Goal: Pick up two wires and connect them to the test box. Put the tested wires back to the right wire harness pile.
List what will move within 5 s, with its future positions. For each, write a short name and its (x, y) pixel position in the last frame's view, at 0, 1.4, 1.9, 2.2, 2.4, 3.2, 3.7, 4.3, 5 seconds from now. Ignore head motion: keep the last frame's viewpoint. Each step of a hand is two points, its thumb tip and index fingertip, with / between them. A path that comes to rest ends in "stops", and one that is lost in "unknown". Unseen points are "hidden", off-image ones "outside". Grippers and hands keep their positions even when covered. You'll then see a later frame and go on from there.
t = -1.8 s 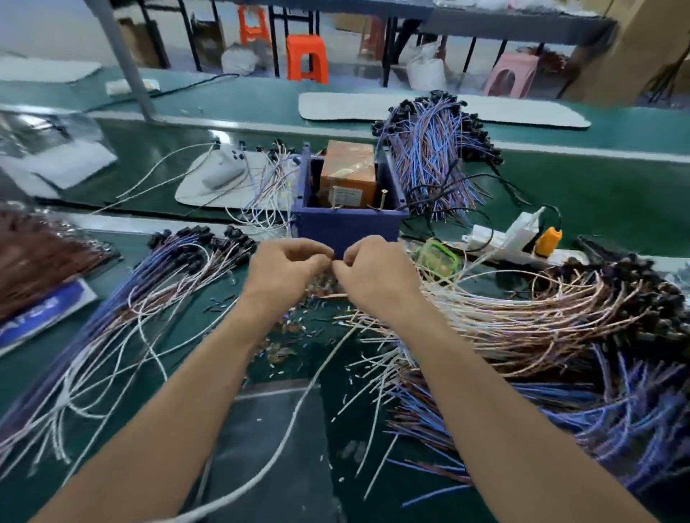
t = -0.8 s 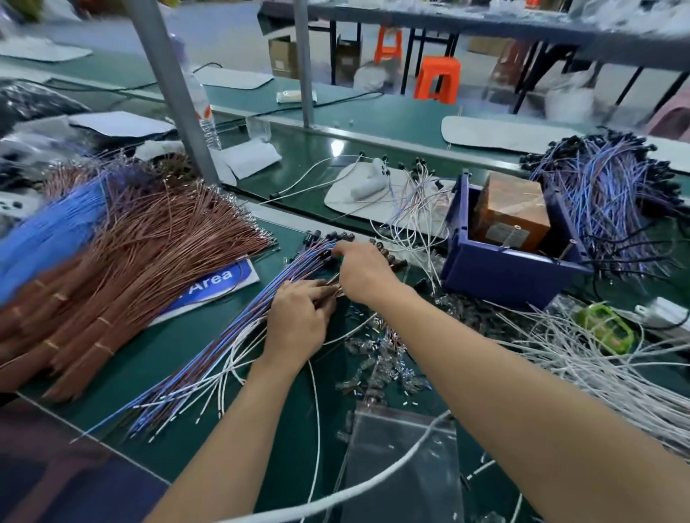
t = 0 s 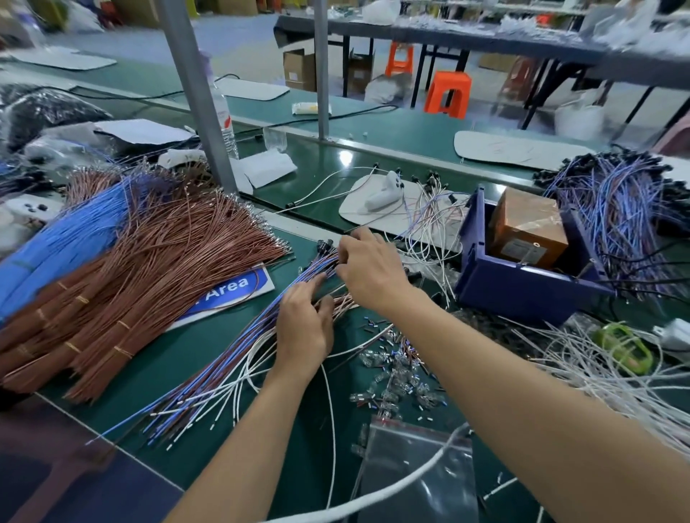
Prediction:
blue and brown wire pair with black socket: (321, 267) (568, 372) (602, 422) (604, 435) (609, 444) (595, 431) (573, 411) (539, 381) (559, 402)
left hand: (327, 296)/(325, 277) (497, 326)/(505, 312) (484, 322)/(490, 307) (498, 306)/(511, 308) (515, 307)/(517, 304) (568, 340)/(566, 330) (534, 314)/(557, 334) (512, 287)/(528, 311) (529, 296)/(546, 313)
right hand: (339, 265)/(341, 260) (535, 343)/(531, 347) (572, 355)/(578, 360) (569, 367)/(575, 372) (572, 369)/(576, 374) (588, 357)/(596, 371) (609, 362)/(611, 370) (578, 335)/(589, 333) (608, 352)/(613, 360)

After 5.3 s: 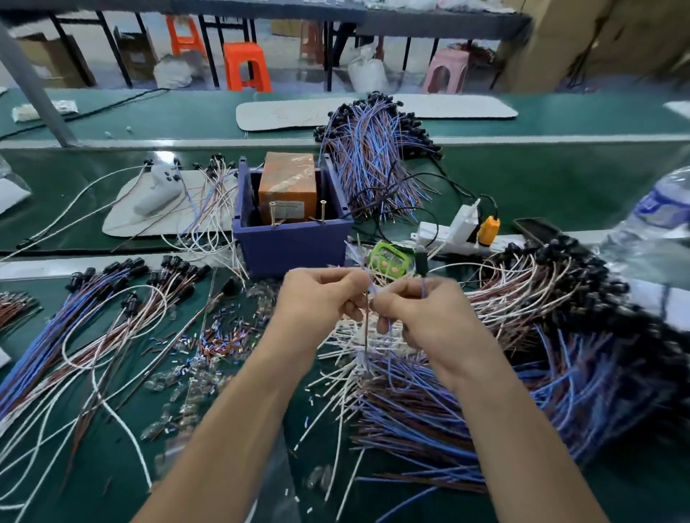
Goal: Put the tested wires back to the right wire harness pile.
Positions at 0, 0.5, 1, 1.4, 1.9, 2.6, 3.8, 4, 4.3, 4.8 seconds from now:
blue and brown wire pair with black socket: (368, 350) (523, 421) (538, 432) hidden hidden hidden hidden hidden hidden hidden
blue and brown wire pair with black socket: hidden hidden hidden hidden hidden hidden hidden outside (8, 406) (153, 296)
left hand: (365, 279)/(371, 288) (443, 356)/(441, 378) (444, 367)/(420, 382) (391, 340)/(364, 353) (196, 334)/(191, 303) (44, 346)/(43, 332) (13, 336)/(24, 320) (81, 282)/(84, 282) (99, 278)/(94, 289) (172, 275)/(178, 256)
right hand: (373, 303)/(375, 319) (594, 343)/(570, 334) (582, 344)/(599, 385) (507, 348)/(529, 383) (233, 329)/(235, 331) (164, 305)/(127, 293) (128, 337)/(96, 342) (125, 333)/(94, 333) (147, 331)/(122, 330) (169, 269)/(145, 267)

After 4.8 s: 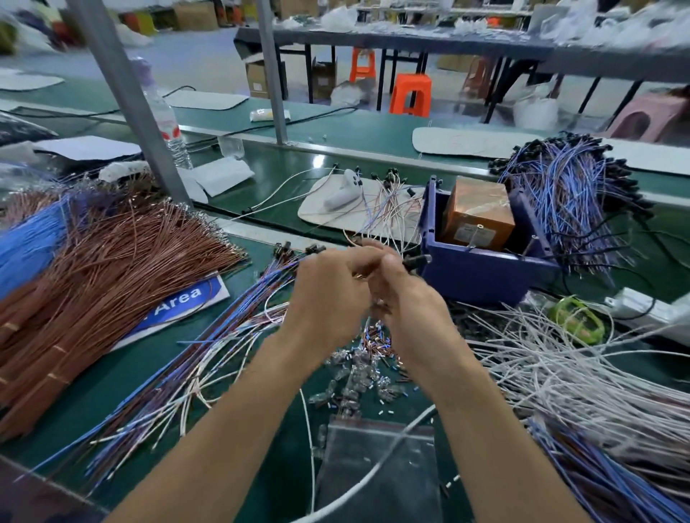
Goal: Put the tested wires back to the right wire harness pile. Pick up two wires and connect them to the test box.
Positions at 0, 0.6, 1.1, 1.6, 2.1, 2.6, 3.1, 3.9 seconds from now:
blue and brown wire pair with black socket: (361, 283) (512, 384) (539, 435) (531, 472) (525, 474) (522, 467) (490, 406) (478, 368)
left hand: (383, 269)/(395, 254) (505, 374)/(507, 379) (448, 330)/(451, 314) (462, 354)/(458, 338) (466, 340)/(466, 329) (484, 351)/(488, 347) (457, 288)/(473, 296) (462, 269)/(469, 288)
right hand: (379, 263)/(358, 255) (492, 356)/(474, 350) (497, 368)/(500, 368) (471, 366)/(487, 380) (477, 360)/(499, 380) (487, 347)/(485, 366) (545, 313)/(534, 321) (542, 289)/(526, 296)

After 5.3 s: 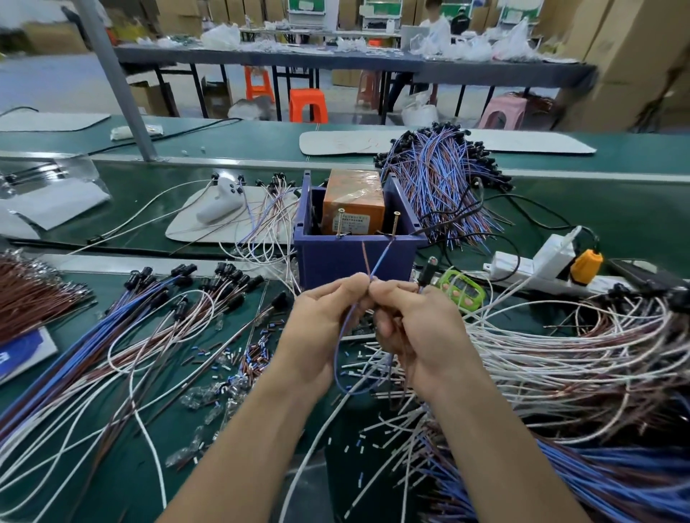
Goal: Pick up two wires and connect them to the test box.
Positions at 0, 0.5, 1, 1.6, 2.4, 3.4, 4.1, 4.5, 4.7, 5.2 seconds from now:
blue and brown wire pair with black socket: (356, 390) (504, 481) outside hidden hidden hidden hidden hidden hidden hidden
loose bundle of blue, brown and white wires: (97, 361) (97, 361) (97, 361) (97, 361) (97, 361) (97, 361) outside (96, 450) (97, 454) (113, 436)
left hand: (368, 279)/(379, 287) (424, 331)/(410, 362) (521, 412)/(479, 442) (384, 341)/(359, 354) (107, 330)/(105, 322) (87, 306)/(84, 303) (174, 328)/(128, 305) (204, 354)/(196, 332) (181, 341)/(178, 324) (202, 308)/(204, 300)
right hand: (368, 288)/(366, 299) (585, 349)/(556, 372) outside (383, 352)/(407, 369) (180, 318)/(150, 294) (206, 294)/(193, 283) (202, 362)/(181, 365) (255, 353)/(232, 358) (269, 342)/(248, 346) (267, 340)/(247, 342)

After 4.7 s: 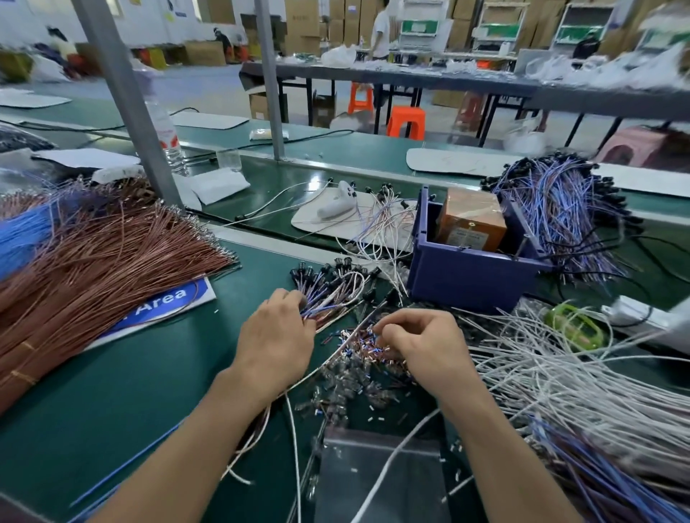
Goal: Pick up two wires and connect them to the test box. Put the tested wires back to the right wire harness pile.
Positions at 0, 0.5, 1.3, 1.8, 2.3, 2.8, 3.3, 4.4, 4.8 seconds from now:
blue and brown wire pair with black socket: hidden hidden (436, 300) (472, 445) (481, 451) (469, 440) (452, 383) (458, 370) (457, 387)
loose bundle of blue, brown and white wires: (264, 377) (281, 366) stops
left hand: (307, 312)/(304, 297) (323, 288)/(324, 282) (404, 311)/(410, 305) (433, 359)/(436, 353) (406, 324)/(402, 321) (435, 335)/(439, 327) (406, 268)/(419, 279) (452, 262)/(456, 283) (446, 267)/(459, 284)
right hand: (383, 329)/(370, 327) (383, 326)/(370, 323) (543, 255)/(507, 263) (440, 355)/(425, 350) (441, 354)/(448, 363) (442, 344)/(444, 351) (508, 308)/(503, 317) (500, 298)/(497, 303) (487, 305)/(488, 315)

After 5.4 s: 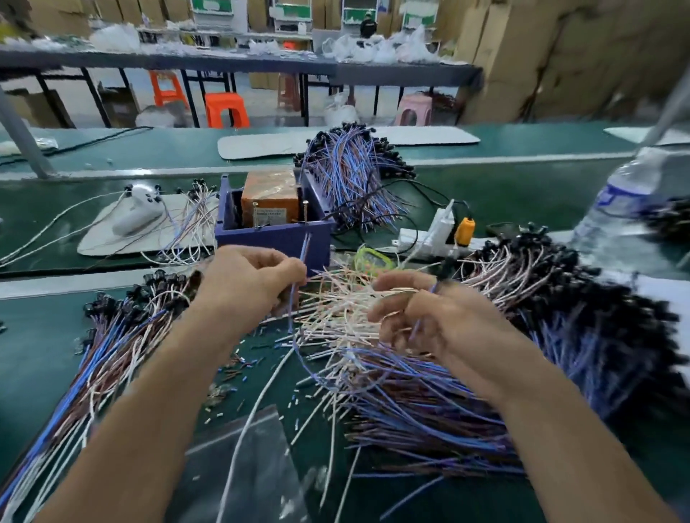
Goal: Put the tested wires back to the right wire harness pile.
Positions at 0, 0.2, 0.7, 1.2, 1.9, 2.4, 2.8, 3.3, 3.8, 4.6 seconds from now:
blue and brown wire pair with black socket: (345, 390) (439, 425) (507, 416) hidden hidden hidden hidden hidden hidden hidden
blue and brown wire pair with black socket: hidden hidden hidden hidden hidden (119, 340) (145, 311) (297, 308) (327, 352) (310, 367)
left hand: (303, 265)/(304, 284) (385, 322)/(380, 338) (420, 345)/(405, 371) (412, 353)/(398, 372) (99, 341)/(91, 317) (118, 331)/(121, 328) (152, 316)/(150, 303) (249, 313)/(254, 310) (300, 319)/(295, 305) (190, 296)/(194, 286)
right hand: (402, 314)/(373, 295) (499, 329)/(483, 331) (564, 326)/(606, 342) (483, 329)/(515, 374) (190, 328)/(174, 328) (167, 301)/(150, 312) (179, 277)/(180, 260) (361, 242)/(353, 244) (284, 305)/(287, 330) (281, 316)/(293, 333)

